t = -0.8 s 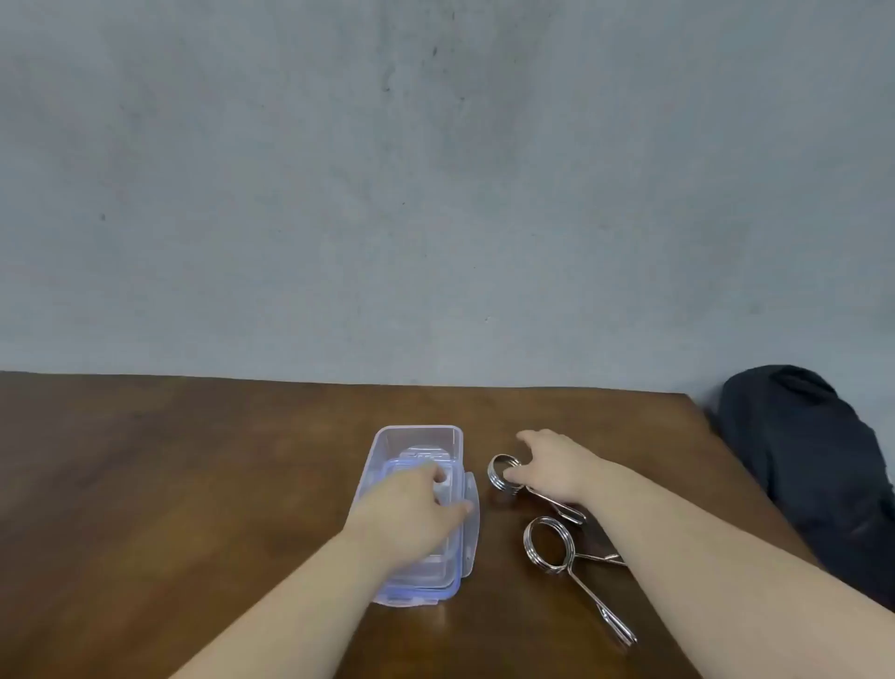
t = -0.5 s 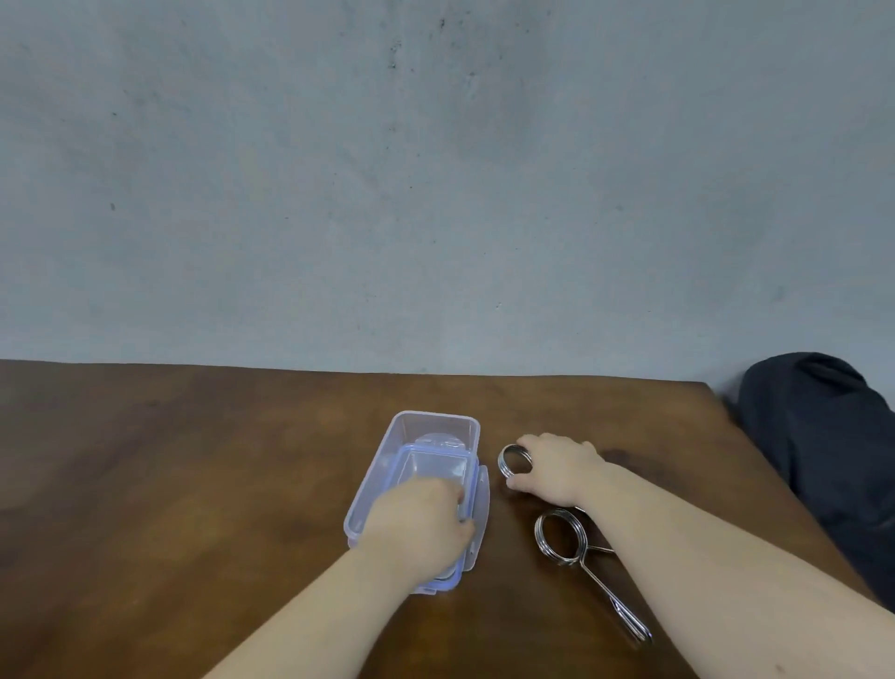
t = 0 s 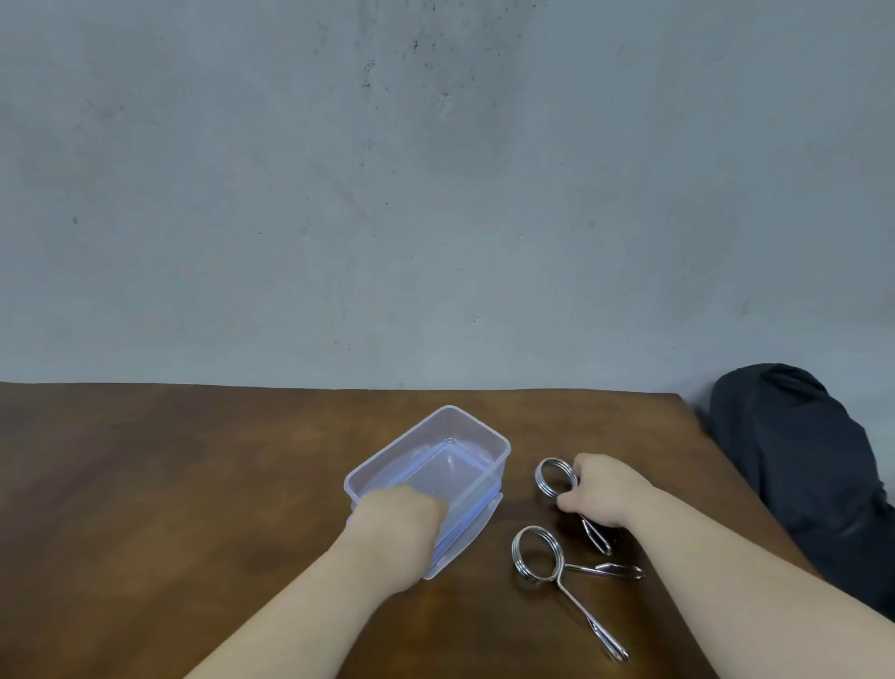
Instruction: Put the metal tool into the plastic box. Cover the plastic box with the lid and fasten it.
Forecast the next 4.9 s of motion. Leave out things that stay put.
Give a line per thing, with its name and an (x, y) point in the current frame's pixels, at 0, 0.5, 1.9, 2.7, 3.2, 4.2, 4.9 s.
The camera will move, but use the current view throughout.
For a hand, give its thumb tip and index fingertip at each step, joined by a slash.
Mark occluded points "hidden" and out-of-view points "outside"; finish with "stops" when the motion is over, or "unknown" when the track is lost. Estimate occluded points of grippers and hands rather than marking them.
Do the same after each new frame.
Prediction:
clear plastic box: (429, 480) (481, 472) (475, 486) (480, 481) (481, 488) (482, 482) (504, 456)
clear lid with blue rim: (439, 505) (477, 500) (478, 507) (478, 507) (478, 507) (476, 506) (497, 593)
metal spring clamp: (575, 496) (572, 423) (458, 493) (456, 494) (456, 494) (456, 494) (473, 468)
metal spring clamp: (562, 575) (562, 575) (562, 575) (562, 599) (475, 448) (487, 484) (504, 458)
left hand: (408, 530)/(417, 531) (412, 508)/(449, 499) (463, 544)/(443, 462) (455, 545)/(441, 474) (449, 544)/(438, 472) (451, 563)/(440, 475) (432, 667)/(413, 644)
right hand: (560, 500)/(579, 493) (545, 424)/(563, 421) (458, 466)/(452, 461) (561, 620)/(559, 587) (466, 458)/(461, 434) (504, 512)/(517, 516) (530, 486)/(546, 494)

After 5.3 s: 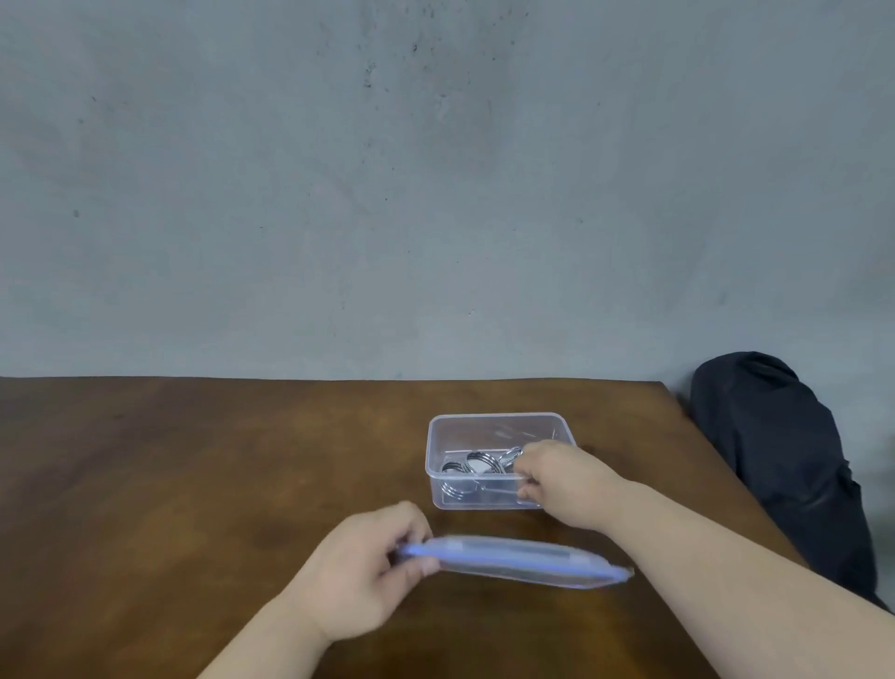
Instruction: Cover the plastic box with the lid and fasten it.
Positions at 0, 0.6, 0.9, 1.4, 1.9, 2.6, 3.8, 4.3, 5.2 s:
clear lid with blue rim: (512, 561) (509, 463) (504, 458) (507, 448) (504, 453) (503, 456) (508, 456) (506, 462) (508, 465)
left hand: (432, 557)/(407, 554) (443, 427)/(433, 430) (434, 416)/(446, 423) (438, 413)/(435, 435) (436, 416)/(432, 424) (434, 422)/(433, 416) (488, 458)/(486, 416) (485, 514)/(494, 423) (493, 520)/(480, 412)
right hand: (526, 488)/(542, 492) (574, 395)/(572, 433) (552, 406)/(555, 420) (548, 407)/(553, 423) (549, 406)/(550, 422) (548, 414)/(543, 422) (538, 423)/(523, 413) (538, 514)/(508, 421) (537, 524)/(515, 425)

